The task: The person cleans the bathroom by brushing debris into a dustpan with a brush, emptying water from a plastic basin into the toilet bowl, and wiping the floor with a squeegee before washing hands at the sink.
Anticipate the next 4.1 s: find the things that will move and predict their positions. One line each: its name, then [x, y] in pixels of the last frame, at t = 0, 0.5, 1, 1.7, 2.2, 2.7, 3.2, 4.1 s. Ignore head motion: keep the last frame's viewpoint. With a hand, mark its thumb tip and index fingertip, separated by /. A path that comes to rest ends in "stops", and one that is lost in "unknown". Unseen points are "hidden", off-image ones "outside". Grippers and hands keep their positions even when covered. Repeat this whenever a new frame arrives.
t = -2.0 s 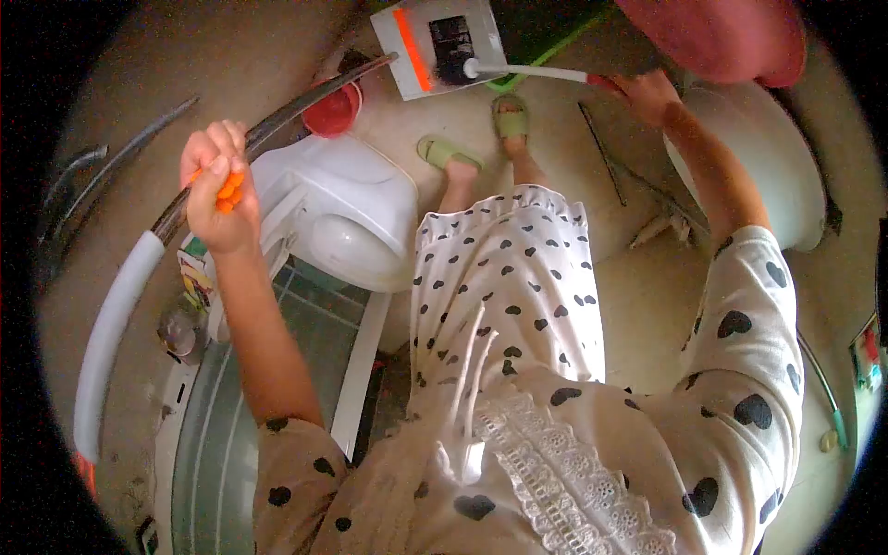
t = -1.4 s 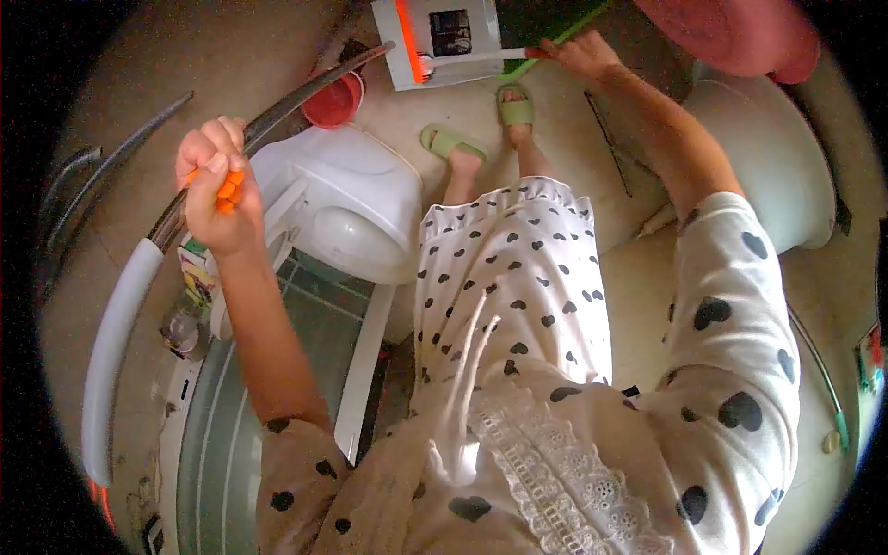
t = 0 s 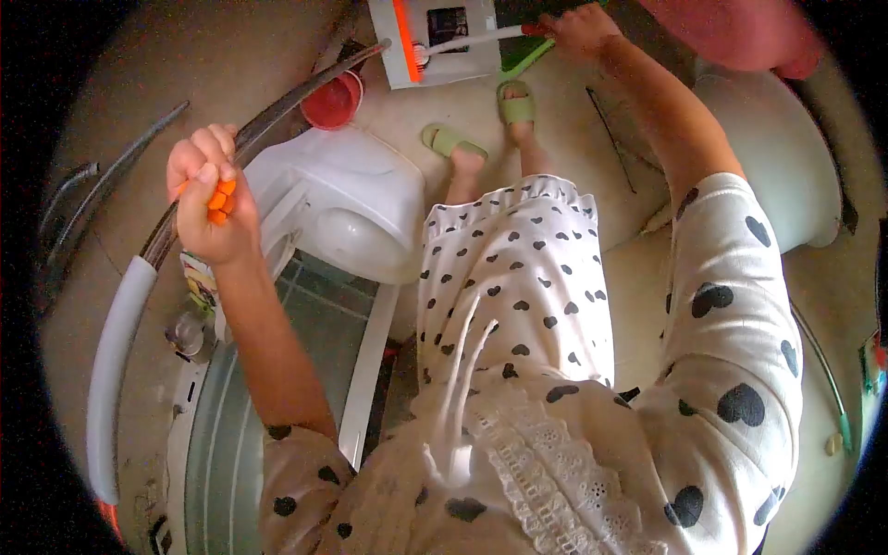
long-handled grey and orange dustpan: [431, 37] [410, 48] [403, 47] [421, 46] [413, 7] [355, 42] [347, 35] [381, 14]
toilet brush with red and white handle: [483, 37] [535, 27] [473, 37] [536, 0] [520, 24] [461, 21] [440, 5] outside
left hand: [207, 171]/[205, 179] [217, 169]/[213, 179] [194, 199]/[194, 203] [216, 172]/[212, 179] [163, 215]/[177, 189] [213, 294]/[215, 273] [207, 291]/[213, 271] [158, 222]/[175, 201]
right hand: [563, 45]/[557, 31] [618, 58]/[623, 43] [548, 32]/[549, 18] [604, 12]/[605, 3] [600, 63]/[615, 61] [548, 42]/[563, 37] [533, 29]/[548, 22] outside

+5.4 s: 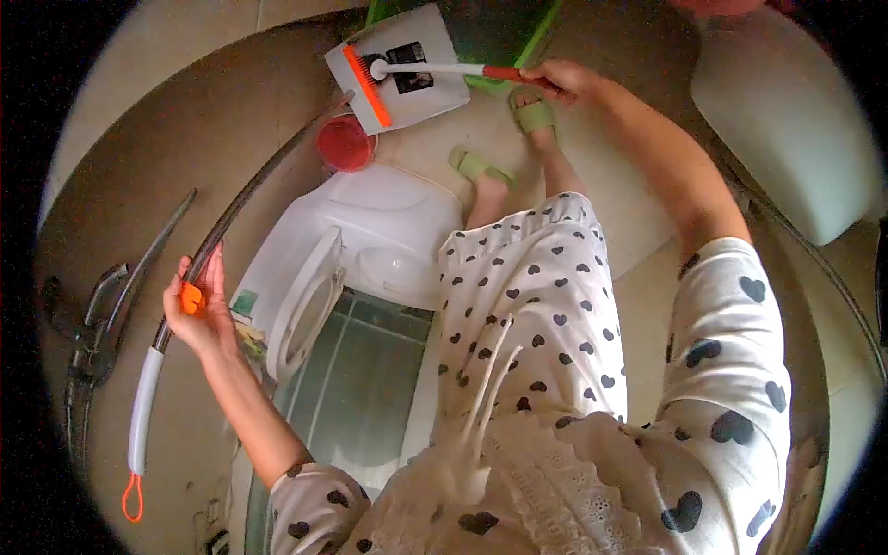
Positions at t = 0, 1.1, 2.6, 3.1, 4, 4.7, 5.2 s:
long-handled grey and orange dustpan: [397, 72] [388, 40] outside outside outside [362, 47] [378, 58]
toilet brush with red and white handle: [451, 68] [491, 39] outside [478, 13] [479, 19] [498, 19] outside
left hand: [176, 276]/[191, 256] [144, 273]/[161, 249] outside outside unknown
right hand: [521, 70]/[524, 86] [569, 80]/[579, 78] [497, 18]/[513, 26] [512, 52]/[526, 63] [507, 51]/[527, 66] [522, 60]/[542, 72] [523, 27]/[528, 30]

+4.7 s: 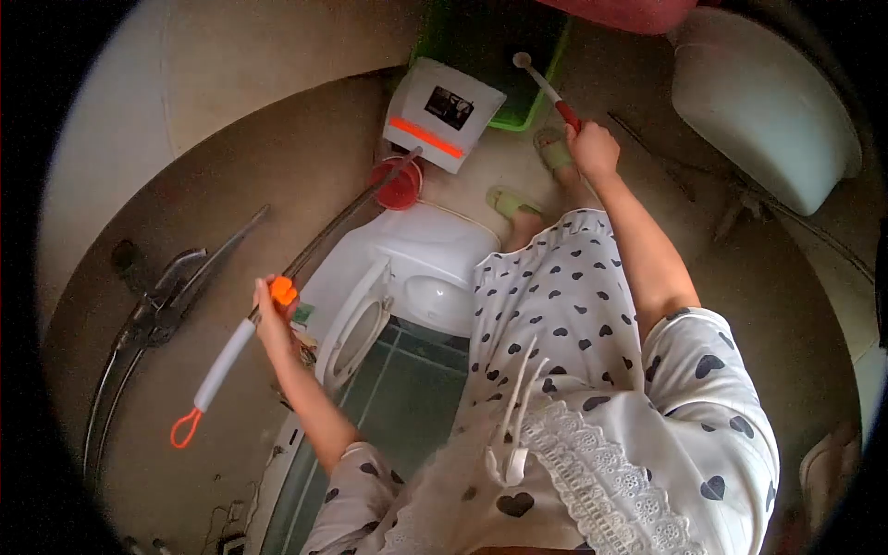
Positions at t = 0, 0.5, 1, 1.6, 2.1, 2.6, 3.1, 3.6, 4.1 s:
long-handled grey and orange dustpan: [441, 117] [435, 110] [467, 108] [469, 142] [499, 152] [520, 176] [519, 187] [548, 182] [519, 205]
toilet brush with red and white handle: [547, 89] [548, 62] [568, 69] [595, 117] [621, 136] [558, 189] [565, 174] [567, 163] [542, 169]
left hand: [260, 281]/[275, 278] [297, 324]/[302, 313] [328, 308]/[333, 298] [302, 301]/[310, 291] [314, 275]/[324, 260] [347, 221]/[360, 214] [350, 225]/[363, 220] [387, 222]/[400, 219] [368, 254]/[383, 246]
right hand: [568, 128]/[583, 135] [566, 94]/[568, 94] [583, 101]/[585, 105] [626, 175]/[633, 162] [640, 193]/[646, 188] [614, 215]/[608, 204] [627, 184]/[605, 173] [635, 179]/[616, 164] [605, 178]/[593, 162]

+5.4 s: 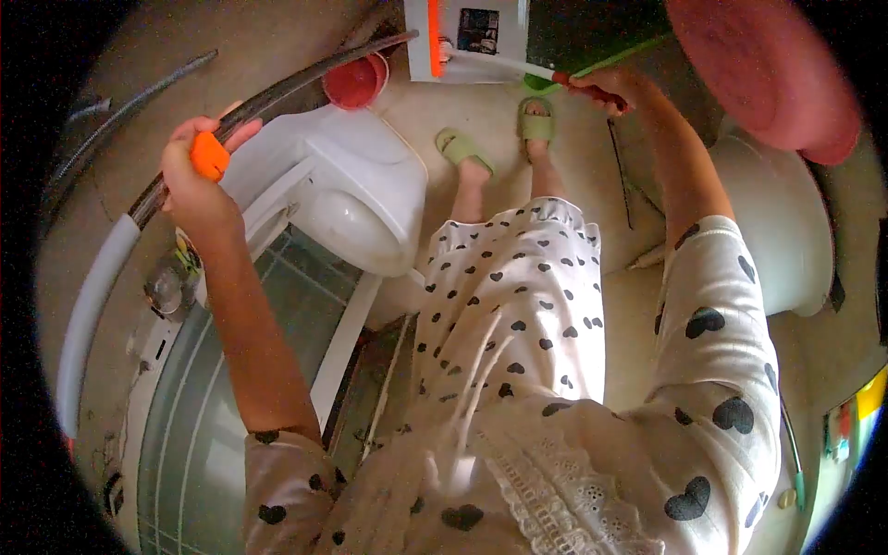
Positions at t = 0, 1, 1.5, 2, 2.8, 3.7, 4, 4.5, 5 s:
long-handled grey and orange dustpan: [466, 37] [436, 57] [381, 98] [404, 115] [380, 139] [381, 110] [389, 117] [379, 136] [339, 160]
toilet brush with red and white handle: [508, 62] [525, 97] [457, 72] [456, 76] [479, 106] [478, 74] [521, 142] [508, 149] [532, 135]
left hand: [182, 134]/[213, 120] [202, 133]/[225, 127] [248, 90]/[270, 92] [264, 86]/[288, 89] [270, 78]/[289, 92] [248, 24]/[268, 34] [224, 98]/[264, 114] [289, 150]/[294, 148] [209, 145]/[226, 150]
right hand: [572, 79]/[575, 95] [588, 143]/[595, 131] [517, 121]/[498, 93] [499, 127]/[490, 104] [558, 172]/[525, 134] [530, 133]/[521, 107] [550, 208]/[557, 182] [542, 211]/[547, 187] [556, 197]/[565, 175]

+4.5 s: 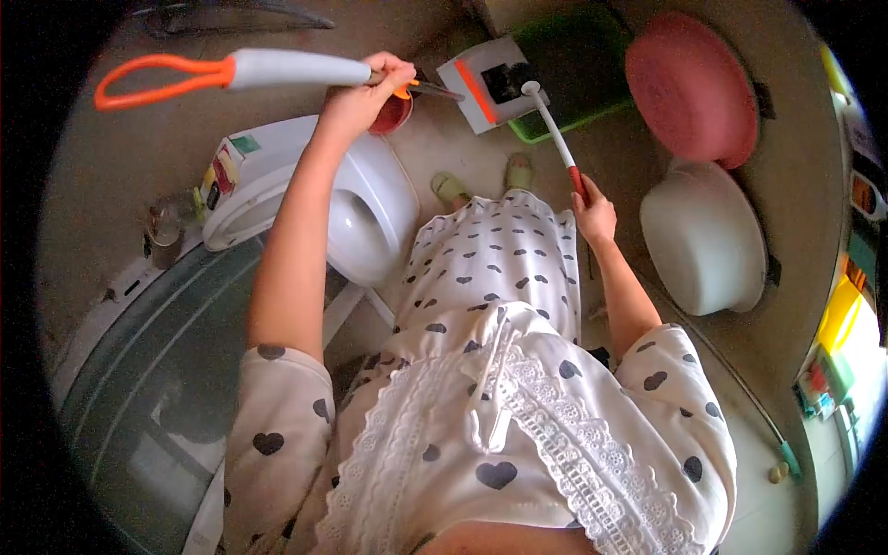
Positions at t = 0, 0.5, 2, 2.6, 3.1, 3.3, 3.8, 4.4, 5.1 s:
long-handled grey and orange dustpan: [488, 85] [458, 89] [504, 57] [519, 54] [515, 68] [512, 60] [515, 77] [530, 68] [542, 58]
toilet brush with red and white handle: [558, 137] [579, 130] [561, 103] [565, 69] [553, 70] [556, 92] [569, 103] [564, 97] [560, 95]
left hand: [408, 69]/[402, 74] [350, 30]/[351, 46] outside outside outside outside outside outside outside
right hand: [578, 194]/[585, 175] [591, 184]/[600, 168] [584, 174]/[580, 142] [583, 133]/[581, 99] [575, 128]/[568, 97] [583, 155]/[577, 120] [586, 163]/[583, 134] [571, 134]/[572, 125] [566, 136]/[568, 122]

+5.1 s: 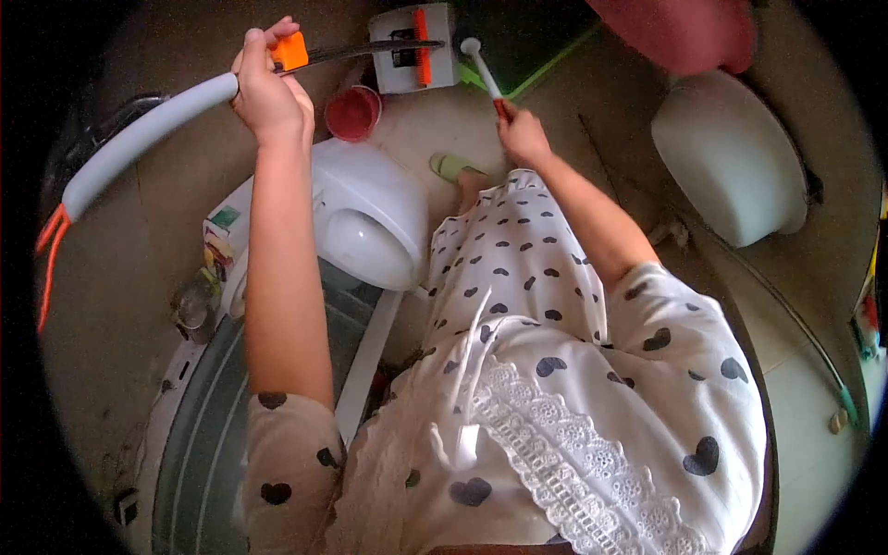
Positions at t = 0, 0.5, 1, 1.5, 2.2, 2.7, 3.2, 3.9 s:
long-handled grey and orange dustpan: [413, 49] outside outside [360, 18] [369, 56] [341, 69] [315, 115] [358, 153]
toilet brush with red and white handle: [487, 78] [561, 33] [507, 44] [523, 36] [527, 83] [514, 109] [553, 109] [542, 109]
left hand: [248, 43]/[276, 28] [230, 1]/outside [225, 8]/outside [251, 5]/outside [298, 53]/[310, 55] [266, 114]/[281, 107] [241, 204]/[254, 191] [281, 247]/[289, 232]
right hand: [502, 119]/[503, 104] [558, 51]/[566, 53] [558, 116]/[558, 89] [551, 88]/[552, 69] [552, 144]/[559, 126] [542, 157]/[546, 143] [570, 161]/[576, 161] [564, 155]/[575, 160]

